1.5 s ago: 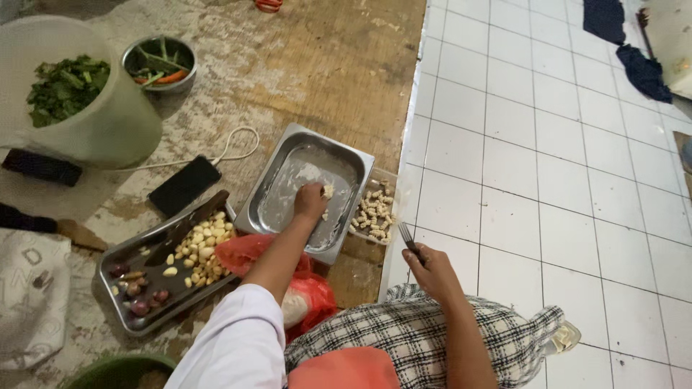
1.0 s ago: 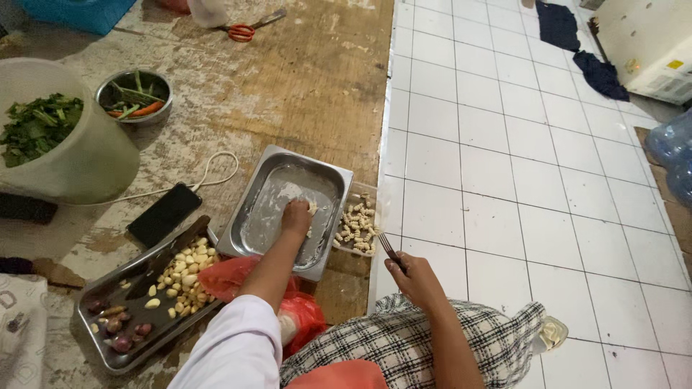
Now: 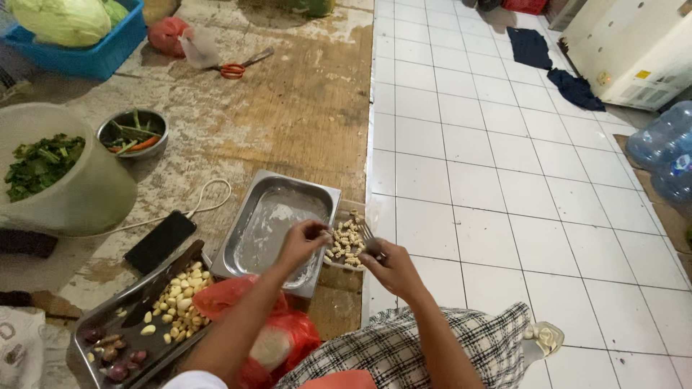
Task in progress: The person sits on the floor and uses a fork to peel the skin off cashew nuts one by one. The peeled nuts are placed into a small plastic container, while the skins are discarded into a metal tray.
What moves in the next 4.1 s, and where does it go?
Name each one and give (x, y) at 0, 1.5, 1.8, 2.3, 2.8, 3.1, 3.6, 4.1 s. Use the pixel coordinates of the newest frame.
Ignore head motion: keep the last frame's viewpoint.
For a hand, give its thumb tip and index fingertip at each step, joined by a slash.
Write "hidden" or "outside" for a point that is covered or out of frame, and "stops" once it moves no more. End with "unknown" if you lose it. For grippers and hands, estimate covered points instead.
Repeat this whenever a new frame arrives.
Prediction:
metal fork: (372, 244) (339, 232) (339, 235) (341, 220) (359, 221) (346, 224) (367, 223) (371, 222)
small pale nut-like piece: (325, 232) hidden hidden (312, 228) (338, 231) (337, 232) (346, 222) (352, 224)
left hand: (326, 241)/(325, 231) (333, 240)/(330, 240) (295, 237)/(293, 235) (311, 233)/(311, 225) (331, 229)/(335, 230) (332, 225)/(337, 228) (342, 224)/(342, 222) (349, 227)/(350, 226)
right hand: (360, 255)/(361, 249) (335, 240)/(338, 237) (332, 242)/(333, 241) (326, 232)/(326, 227) (340, 234)/(340, 229) (340, 240)/(339, 232) (350, 230)/(349, 222) (354, 226)/(355, 224)

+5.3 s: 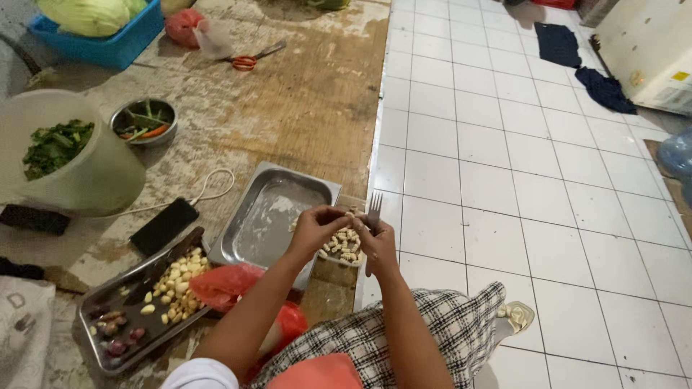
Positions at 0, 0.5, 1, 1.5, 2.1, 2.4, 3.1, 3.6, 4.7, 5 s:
metal fork: (373, 217) (370, 216) (373, 216) (369, 217) (362, 219) stops
left hand: (347, 220)/(346, 215) (345, 210)/(346, 211) (349, 217)/(353, 217) (349, 220)/(350, 222) (354, 207)/(352, 206) (357, 215)/(358, 196) (359, 215)/(362, 220) (357, 211)/(363, 212) (352, 210)/(350, 208) (356, 211)/(356, 209)
right hand: (356, 220)/(352, 220) (357, 224)/(354, 220) (357, 226)/(357, 225) (356, 227)/(353, 225) (359, 225)/(352, 224) (367, 221)/(358, 236) (360, 228)/(358, 240) (366, 224)/(358, 239) (358, 227)/(351, 224) (363, 223)/(359, 238)

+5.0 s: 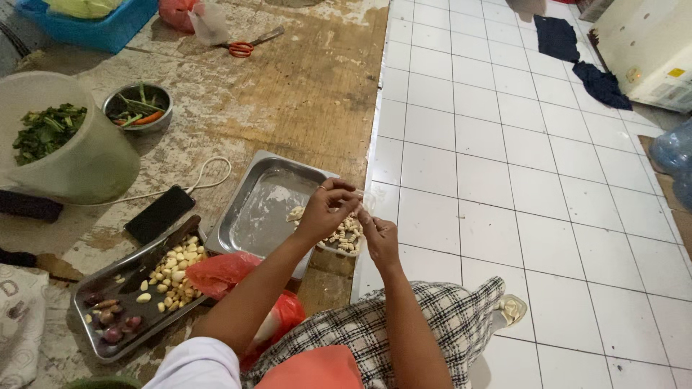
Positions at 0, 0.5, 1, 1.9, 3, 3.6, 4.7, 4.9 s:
left hand: (358, 201)/(358, 199) (361, 207)/(357, 202) (362, 204)/(360, 202) (363, 204)/(366, 199) (359, 203)/(356, 203) (358, 204)/(358, 201) (353, 200)/(349, 187) (350, 200)/(356, 196)
right hand: (364, 214)/(360, 229) (362, 216)/(356, 221) (363, 216)/(359, 228) (369, 216)/(367, 234) (366, 210)/(366, 235) (355, 216)/(357, 236) (362, 214)/(355, 219) (367, 211)/(365, 207)

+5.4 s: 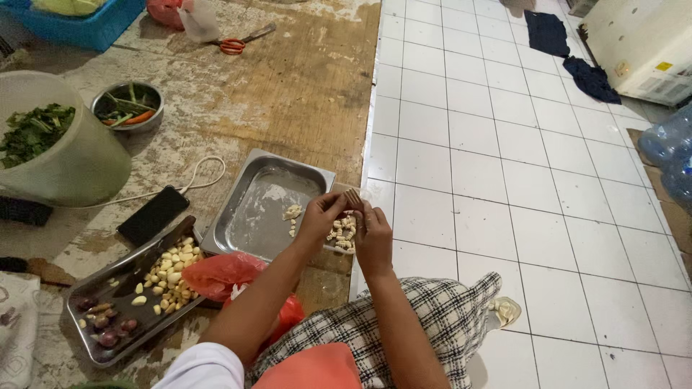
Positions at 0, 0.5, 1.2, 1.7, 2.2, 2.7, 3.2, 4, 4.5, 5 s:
left hand: (344, 197)/(352, 197) (351, 206)/(347, 202) (359, 213)/(350, 210) (360, 212)/(353, 207) (357, 202)/(354, 196) (359, 208)/(352, 202) (357, 200)/(352, 195) (358, 197)/(350, 193) (353, 192)/(348, 186) (353, 191)/(348, 182)
right hand: (357, 212)/(362, 200) (368, 210)/(354, 218) (375, 208)/(359, 230) (378, 206)/(356, 228) (377, 207)/(358, 231) (372, 205)/(357, 231) (370, 204)/(358, 230) (367, 207)/(356, 231) stops

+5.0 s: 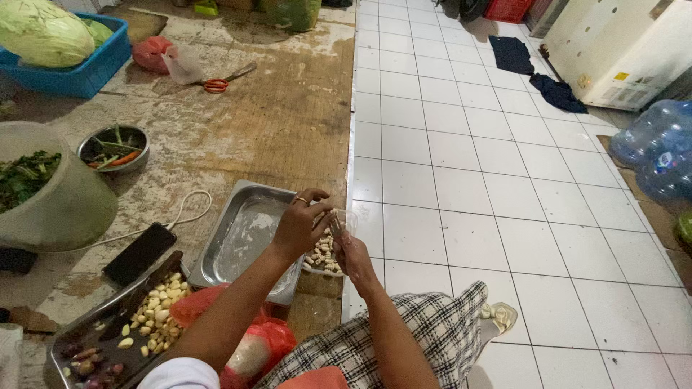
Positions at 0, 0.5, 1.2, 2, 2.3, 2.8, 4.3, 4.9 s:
metal fork: (337, 231) (339, 232) (338, 233) (342, 231) (342, 230) (354, 228) stops
left hand: (334, 214)/(329, 207) (333, 217)/(332, 208) (330, 215)/(335, 213) (327, 215)/(332, 216) (326, 214)/(333, 215) (324, 211)/(328, 213) (279, 249)/(274, 244) (278, 249)/(278, 243)
right hand: (346, 230)/(339, 253) (344, 232)/(341, 252) (344, 234)/(340, 253) (344, 235)/(339, 248) (340, 235)/(335, 245) (355, 231)/(350, 249) (360, 224)/(355, 240) (357, 226)/(355, 243)

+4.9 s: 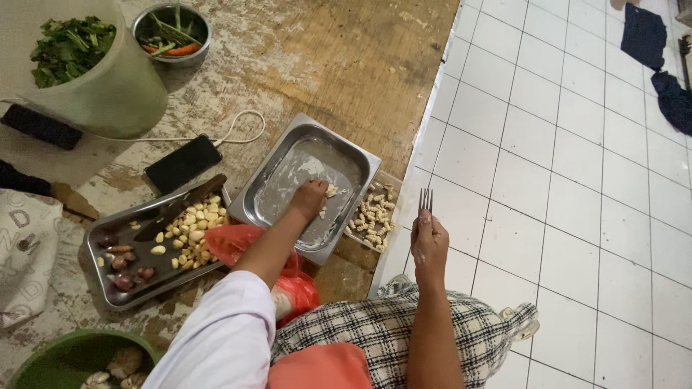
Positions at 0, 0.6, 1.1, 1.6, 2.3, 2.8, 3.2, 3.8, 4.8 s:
metal fork: (425, 210) (424, 209) (419, 209) (420, 210) (402, 209) (410, 209) (410, 211) (419, 214) (392, 207)
left hand: (322, 194)/(324, 188) (323, 193)/(327, 191) (325, 196)/(324, 192) (319, 200)/(325, 196) (377, 206)/(382, 198) (385, 213)/(386, 204) (386, 213)/(385, 208) (384, 210)/(388, 203) (378, 217)/(379, 209)
right hand: (426, 211)/(417, 228) (423, 212)/(415, 227) (420, 211)/(411, 230) (420, 211)/(412, 231) (383, 221)/(389, 210) (386, 223)/(394, 212) (387, 221)/(394, 214) (396, 218)/(396, 211) (381, 217)/(380, 211)

